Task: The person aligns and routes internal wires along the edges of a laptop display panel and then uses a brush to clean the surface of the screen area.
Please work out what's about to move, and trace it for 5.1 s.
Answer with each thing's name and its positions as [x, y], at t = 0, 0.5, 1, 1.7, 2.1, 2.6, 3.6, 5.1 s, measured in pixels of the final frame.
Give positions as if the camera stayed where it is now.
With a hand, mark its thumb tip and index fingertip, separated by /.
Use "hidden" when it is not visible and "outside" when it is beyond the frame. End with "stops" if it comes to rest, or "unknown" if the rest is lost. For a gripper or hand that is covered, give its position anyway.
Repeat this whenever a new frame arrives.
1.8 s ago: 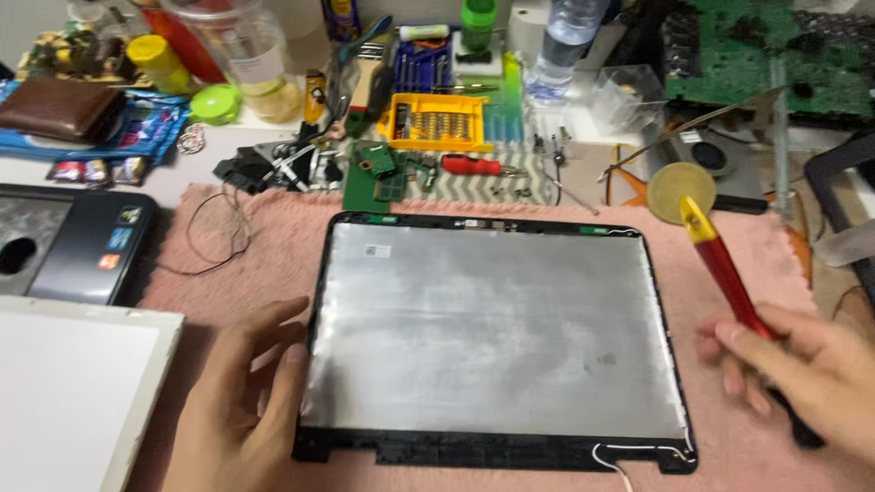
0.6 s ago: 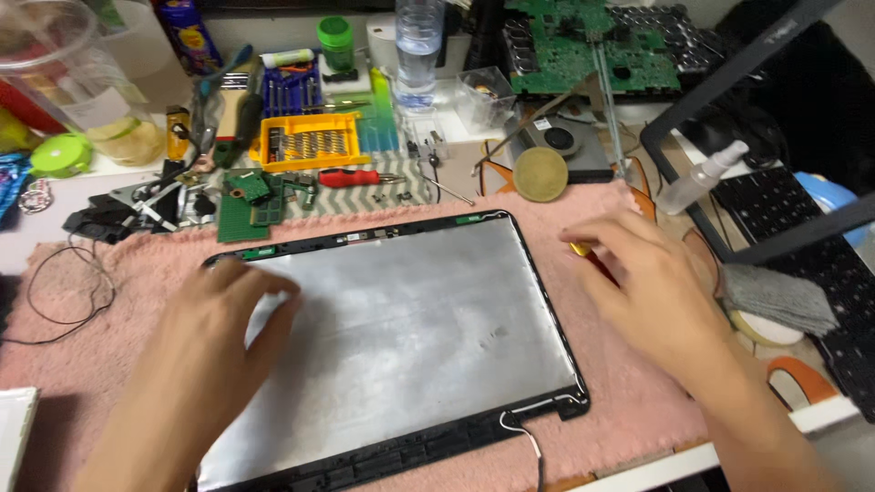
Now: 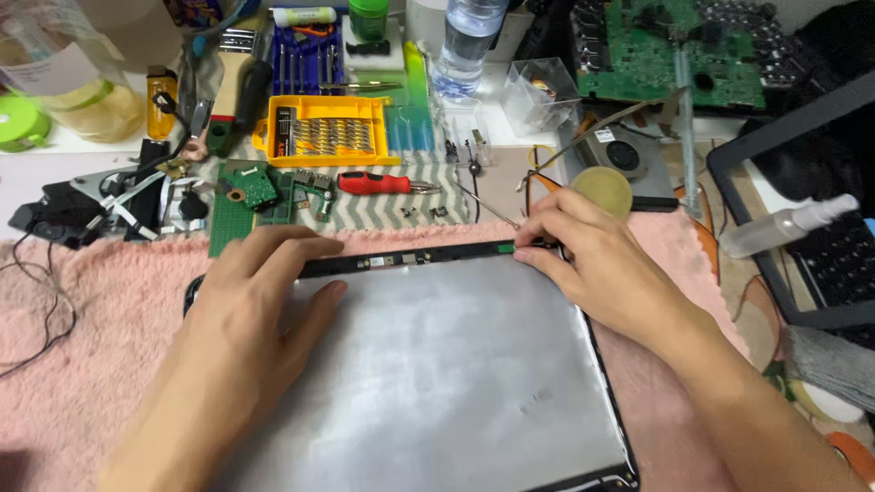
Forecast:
left hand: [339, 288]/[342, 249] [303, 275]/[317, 245] [246, 304]/[278, 250] [266, 286]/[273, 262] [271, 279]/[270, 271] [270, 291]/[272, 281] [261, 281]/[252, 228] [272, 291]/[274, 268]
right hand: [522, 252]/[522, 246] [528, 251]/[518, 249] [534, 250]/[532, 246] [516, 258]/[511, 242] [522, 257]/[514, 245] [508, 266]/[507, 244] [523, 260]/[520, 240] [529, 247]/[520, 241]

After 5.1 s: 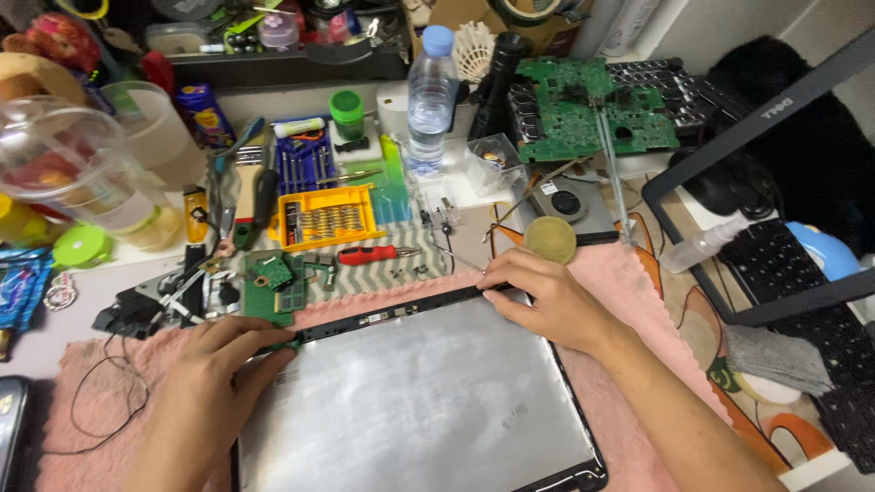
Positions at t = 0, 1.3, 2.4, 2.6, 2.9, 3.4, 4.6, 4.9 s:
left hand: [289, 355]/[290, 337] [283, 357]/[281, 338] [265, 344]/[266, 324] [261, 343]/[261, 325] [274, 344]/[278, 332] outside outside/[568, 472] [562, 485]/[572, 479]
right hand: [488, 294]/[480, 290] [595, 294]/[590, 284] outside outside outside [708, 413]/[678, 403] outside [563, 275]/[550, 271]

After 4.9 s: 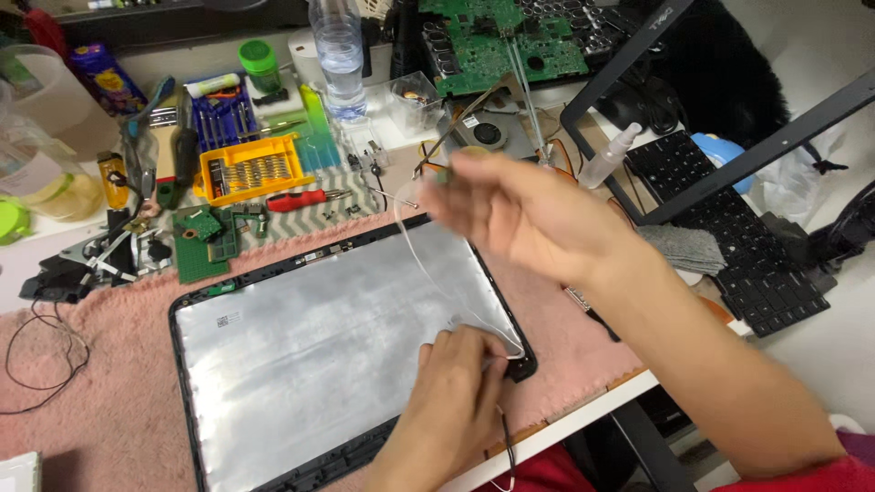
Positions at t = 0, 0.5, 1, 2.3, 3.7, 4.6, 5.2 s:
black and white antenna cable pair: [503, 417] [479, 398] [477, 397] outside [349, 424] [373, 370] [362, 360]
left hand: [492, 370]/[501, 364] [446, 348]/[450, 335] [427, 352]/[432, 342] outside/[321, 476] outside [64, 446]/outside outside
right hand: [455, 166]/[444, 165] [461, 238]/[459, 216] [484, 407]/[500, 412] outside [412, 393]/[406, 406] [411, 347]/[419, 366] [406, 345]/[409, 361]

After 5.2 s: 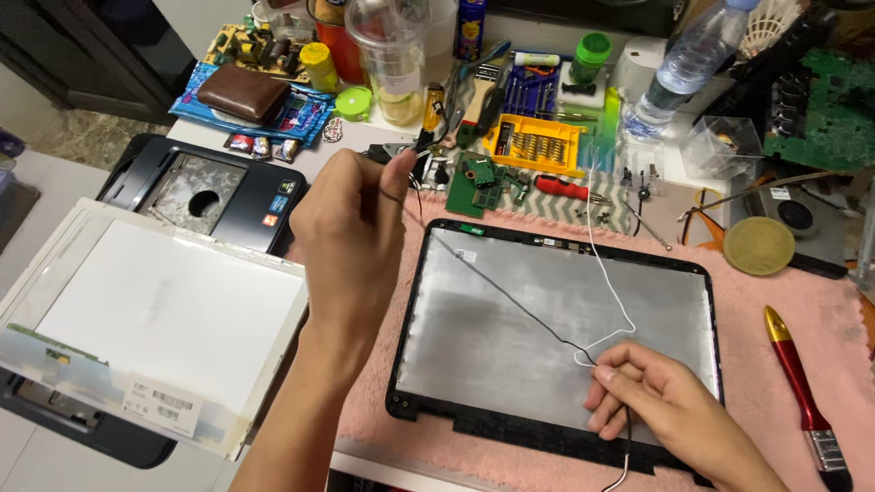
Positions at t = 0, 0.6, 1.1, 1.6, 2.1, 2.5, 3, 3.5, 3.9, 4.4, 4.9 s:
black and white antenna cable pair: [596, 365] [593, 366] [595, 367] [646, 379] [738, 396] [706, 419] [654, 304] [629, 329] [630, 271] [578, 259] [581, 268]
left hand: [403, 159]/[377, 206] [433, 252]/[428, 259] [434, 204]/[428, 220] [434, 266]/[422, 243] [750, 486]/[783, 406] [675, 412]/[668, 419] [622, 317]/[633, 340] [604, 308]/[615, 366] [615, 267]/[649, 293] [506, 140]/[503, 157] [400, 198]/[405, 225]
right hand: [600, 370]/[591, 385] [595, 371]/[592, 384] [594, 375]/[595, 387] [662, 396]/[642, 405] [727, 430]/[712, 432] [773, 460]/[740, 439] [703, 370]/[667, 377] [683, 351]/[661, 364] [697, 333]/[615, 299] [670, 350]/[607, 354] [802, 296]/[806, 359]

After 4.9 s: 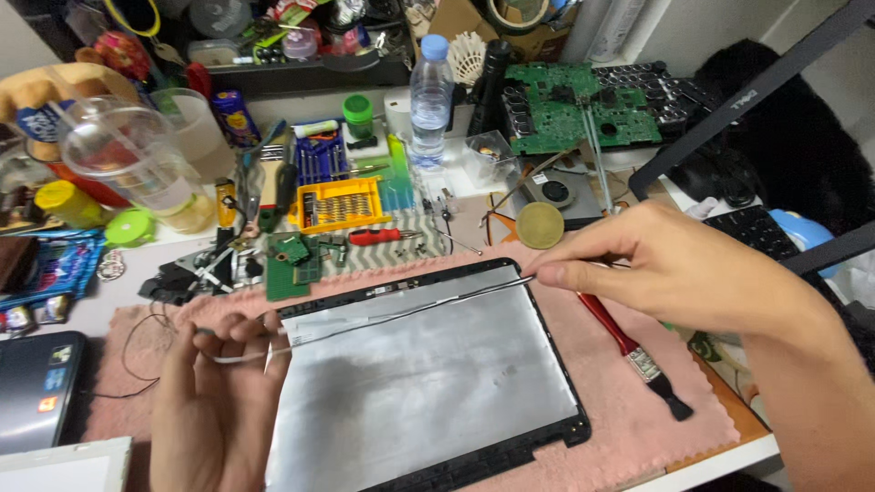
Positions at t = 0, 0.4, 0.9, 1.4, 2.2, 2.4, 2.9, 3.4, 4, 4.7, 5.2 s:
red and gold handled paintbrush: [628, 346] [628, 346] [628, 346] [621, 336] [394, 331] [319, 355] [334, 342] [353, 340] [373, 311] [425, 297] [464, 274]
black and white antenna cable pair: [383, 318] [393, 378] [394, 409] [408, 401] [355, 417] [353, 423] [361, 424] [368, 426] [348, 442] [371, 454] [351, 458]
left hand: [187, 322]/[203, 347] [297, 421]/[312, 441] [331, 410]/[339, 408] [342, 409]/[340, 401] [331, 407]/[321, 380] [328, 417]/[317, 381] [343, 401]/[344, 403] [347, 407]/[353, 406] [326, 422]/[335, 422] [364, 363]/[369, 372] [298, 406]/[306, 413]
right hand: [541, 274]/[567, 319] [529, 316]/[563, 329] [552, 291]/[538, 283] [608, 348]/[614, 317] [388, 358]/[375, 344] [325, 377]/[319, 365] [337, 367]/[332, 359] [354, 365]/[352, 353] [373, 337]/[371, 328] [420, 321]/[413, 311] [459, 299]/[453, 292]

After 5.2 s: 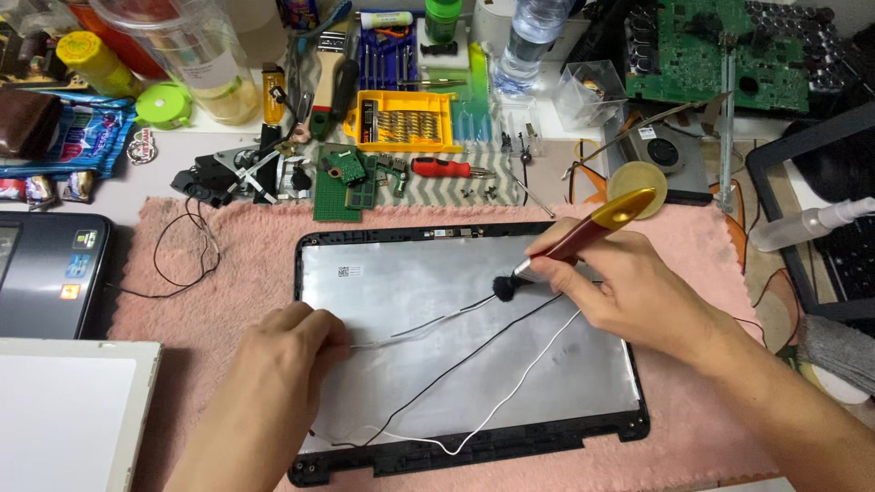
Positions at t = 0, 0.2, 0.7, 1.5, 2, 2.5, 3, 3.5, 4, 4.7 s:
red and gold handled paintbrush: [569, 245] [571, 245] [637, 215] [470, 383] [503, 331] [572, 307] [469, 324] [466, 328] [480, 332] [533, 306]
black and white antenna cable pair: [383, 410] [377, 422] [373, 437] [386, 407] [441, 383] [416, 355] [406, 364] [402, 371] [427, 372] [414, 355]
left hand: [332, 346]/[340, 355] [333, 356]/[329, 360] [302, 367]/[294, 369] [356, 350]/[358, 332] [422, 401]/[426, 394] [401, 367]/[403, 362] [387, 374]/[391, 376] [380, 387]/[386, 380] [413, 366]/[403, 368] [392, 377]/[393, 375]
right hand: [539, 268]/[531, 257] [546, 267]/[536, 257] [599, 239]/[586, 224] [425, 437]/[409, 396] [457, 359]/[455, 370] [534, 322]/[483, 324] [425, 346]/[428, 343] [422, 362]/[433, 355] [429, 365]/[436, 361] [483, 340]/[477, 364]

